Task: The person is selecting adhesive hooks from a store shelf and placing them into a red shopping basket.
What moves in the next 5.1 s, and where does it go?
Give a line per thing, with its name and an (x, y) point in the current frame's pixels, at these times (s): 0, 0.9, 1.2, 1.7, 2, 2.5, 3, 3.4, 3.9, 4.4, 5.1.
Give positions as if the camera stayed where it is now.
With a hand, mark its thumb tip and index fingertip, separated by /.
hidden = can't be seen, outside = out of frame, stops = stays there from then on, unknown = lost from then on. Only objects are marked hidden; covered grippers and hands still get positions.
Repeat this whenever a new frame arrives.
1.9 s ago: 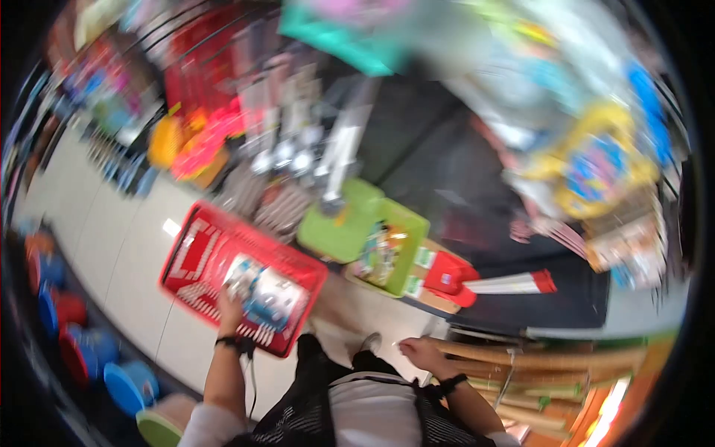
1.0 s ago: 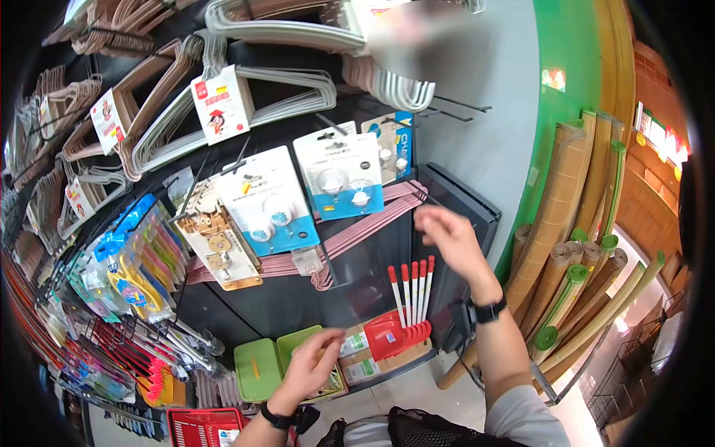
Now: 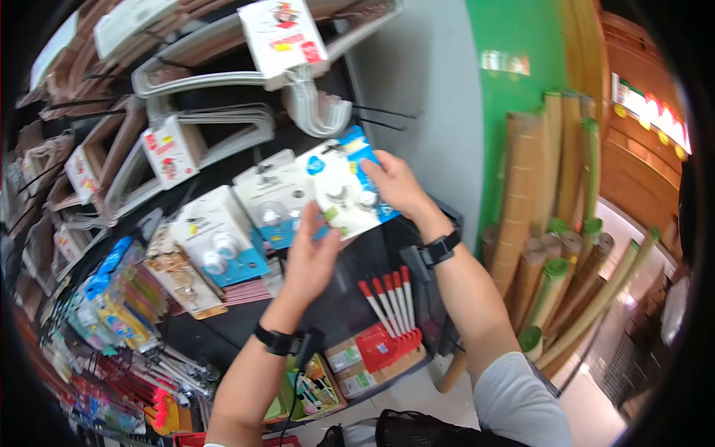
white hook pack with blue side stripe: (347, 184) (318, 373) (255, 438) outside outside outside outside outside stops
white and blue suction hook pack: (279, 206) (279, 206) (279, 206) (279, 206) (279, 206) (279, 206) (279, 206) (279, 206) (279, 206) (279, 216) (281, 235)
left hand: (338, 233)/(315, 205) (299, 394)/(300, 375) outside/(247, 435) outside outside outside outside outside (227, 429)/(225, 422) (255, 339)/(248, 310) (270, 291)/(248, 254)
right hand: (365, 163)/(362, 164) (343, 368)/(340, 361) (272, 434)/(268, 427) outside/(240, 445) outside/(258, 444) outside outside (268, 435)/(274, 433) (265, 377)/(266, 371) (304, 216)/(315, 195) (314, 212)/(308, 213)

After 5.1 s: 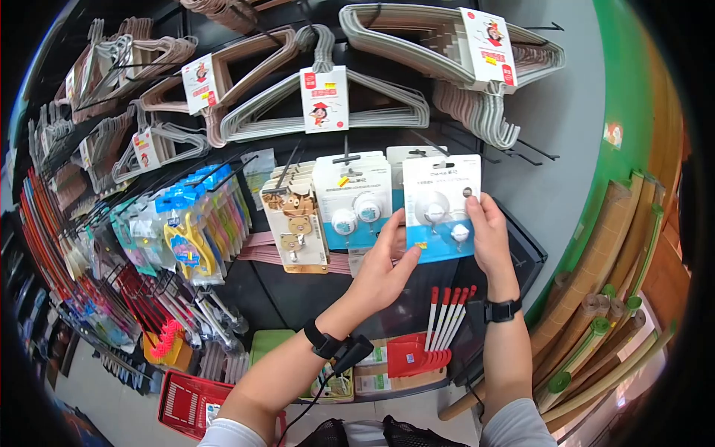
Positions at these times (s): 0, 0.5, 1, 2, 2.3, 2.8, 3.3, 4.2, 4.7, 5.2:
white and blue suction hook pack: (441, 208) (345, 356) (235, 404) (192, 403) (192, 401) (198, 411) stops
white and blue suction hook pack: (402, 159) (402, 159) (402, 159) (402, 159) (402, 159) (402, 159) (402, 159) (402, 159) (402, 159) (425, 184)
left hand: (417, 252)/(400, 215) (323, 373)/(329, 359) (228, 415)/(235, 412) (188, 408)/(190, 406) (192, 410)/(186, 401) (212, 418)/(211, 414) (222, 423)/(217, 417) (242, 408)/(239, 401) (351, 338)/(354, 324) (399, 290)/(399, 259)
right hand: (472, 198)/(460, 199) (381, 352)/(378, 344) (257, 405)/(257, 401) (257, 414)/(263, 413) (249, 414)/(255, 414) (260, 418)/(266, 417) (297, 432)/(305, 431) (346, 371)/(346, 367) (444, 218)/(448, 205) (438, 181)/(435, 182)

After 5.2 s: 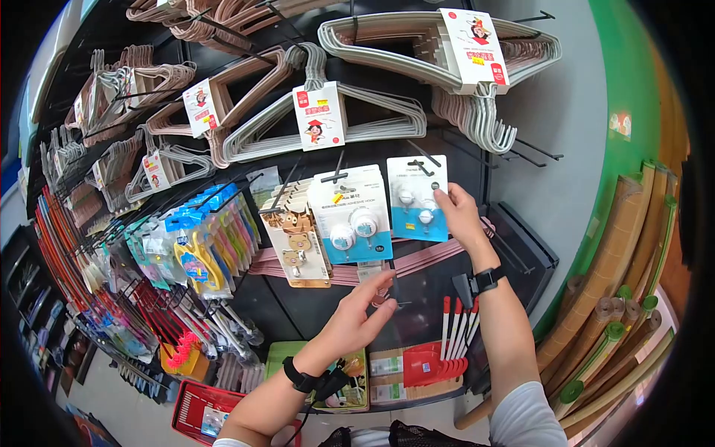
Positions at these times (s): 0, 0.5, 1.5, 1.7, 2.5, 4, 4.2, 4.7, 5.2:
white and blue suction hook pack: (419, 198) (434, 234) (235, 410) (207, 412) (211, 415) (218, 420) stops
white and blue suction hook pack: (249, 426) (249, 426) (249, 426) (249, 426) (249, 426) (232, 421) (217, 415) (293, 388) (380, 374)
left hand: (393, 305)/(393, 274) (404, 273)/(396, 241) (220, 419)/(222, 413) (196, 418)/(195, 414) (206, 417)/(204, 411) (224, 430)/(225, 430) (213, 428)/(213, 427) (275, 406)/(278, 401) (349, 394)/(356, 390)
right hand: (436, 192)/(434, 193) (466, 220)/(458, 219) (272, 412)/(273, 409) (261, 413)/(264, 410) (264, 418)/(270, 418) (286, 420)/(289, 419) (289, 418)/(292, 416) (314, 397)/(316, 394) (410, 382)/(410, 372)

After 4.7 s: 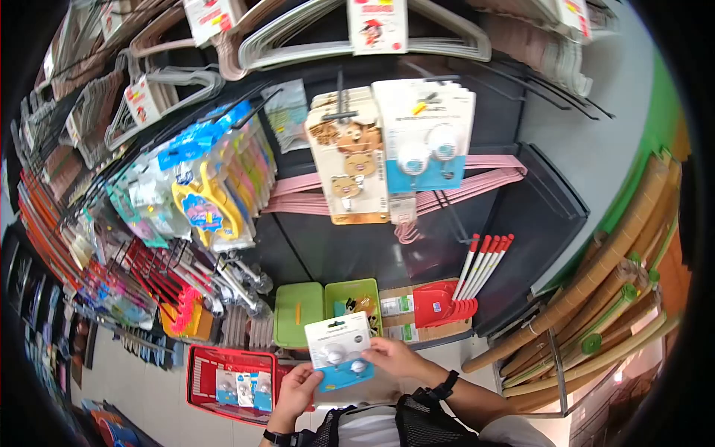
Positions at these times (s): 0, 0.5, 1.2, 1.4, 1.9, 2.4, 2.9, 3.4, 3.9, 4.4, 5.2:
white and blue suction hook pack: (341, 351) (456, 325) (594, 172) (591, 153) (576, 141) (562, 128) (570, 128) stops
white and blue suction hook pack: (263, 391) (263, 391) (263, 391) (263, 391) (263, 391) (263, 391) (263, 391) (263, 391) (263, 391) (267, 385) (297, 383)
left hand: (320, 374)/(321, 368) (421, 353)/(424, 347) (581, 181)/(578, 183) (577, 161)/(574, 163) (561, 148)/(558, 152) (547, 154)/(534, 134) (499, 314)/(498, 299) (338, 391)/(334, 387) (269, 397)/(260, 391) (270, 395)/(272, 393) (297, 410)/(301, 406)
right hand: (364, 357)/(362, 353) (485, 332)/(482, 320) (608, 176)/(604, 168) (605, 156)/(600, 150) (585, 142)/(580, 138) (569, 137)/(565, 133) (605, 183)/(597, 177) (454, 335)/(452, 337) (410, 370)/(412, 370) (405, 385)/(410, 386) (351, 379)/(349, 372)

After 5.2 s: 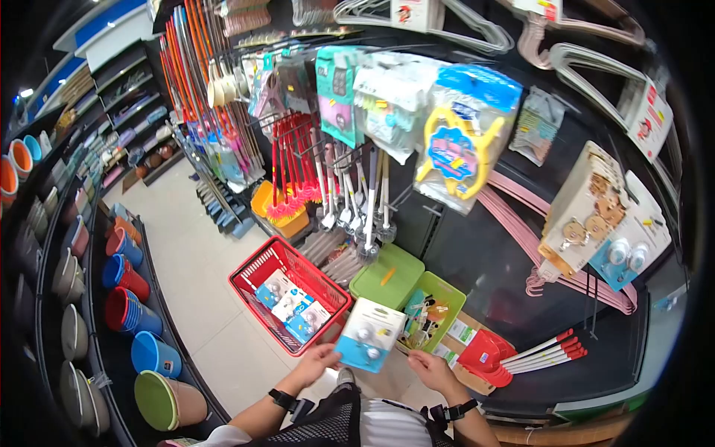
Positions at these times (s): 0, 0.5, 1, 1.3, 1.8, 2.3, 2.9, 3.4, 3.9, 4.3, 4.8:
white and blue suction hook pack: (370, 335) (472, 377) (572, 388) (625, 371) hidden hidden (665, 310) (665, 301) (671, 298) stops
left hand: (339, 355)/(344, 353) (437, 390)/(434, 391) (530, 395)/(529, 394) (592, 375)/(593, 372) (644, 338)/(642, 338) (646, 331)/(645, 330) (646, 315)/(643, 315) (639, 312)/(641, 298) (537, 390)/(545, 376) (377, 366)/(378, 359) (299, 320)/(296, 314)
right hand: (412, 363)/(412, 356) (477, 385)/(475, 378) (568, 402)/(573, 392) (622, 385)/(628, 374) unknown

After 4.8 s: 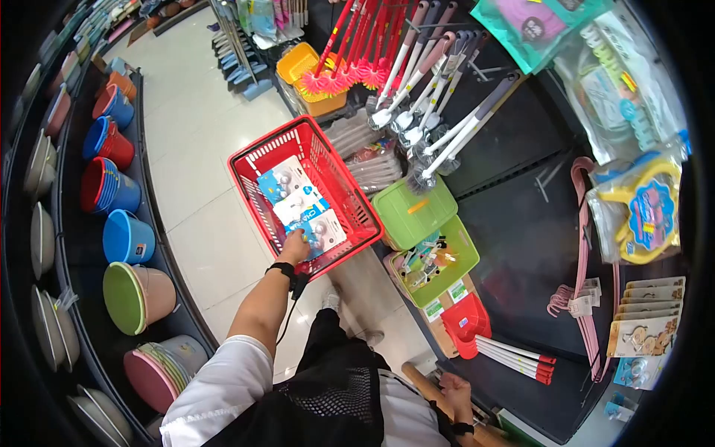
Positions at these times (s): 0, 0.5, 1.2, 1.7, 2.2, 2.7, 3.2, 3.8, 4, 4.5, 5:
white and blue suction hook pack: (321, 235) (316, 228) (335, 237) (480, 348) (554, 425) (596, 433) (603, 423) (609, 414) stops
left hand: (306, 241)/(303, 230) (302, 232)/(297, 218) (301, 254)/(306, 253) (432, 351)/(433, 347) (530, 422)/(524, 419) (587, 425)/(587, 421) (595, 413)/(595, 410) (596, 402)/(602, 392) (583, 410)/(593, 399) (481, 397)/(483, 390) (355, 294)/(355, 286)
right hand: (445, 377)/(442, 376) (433, 373)/(430, 374) (433, 347)/(432, 343) (481, 365)/(478, 353) (545, 432)/(548, 425) (588, 437)/(592, 431) (598, 422)/(601, 416) (603, 412)/(605, 406) (600, 414)/(603, 409) outside/(575, 438) (485, 381)/(481, 378)

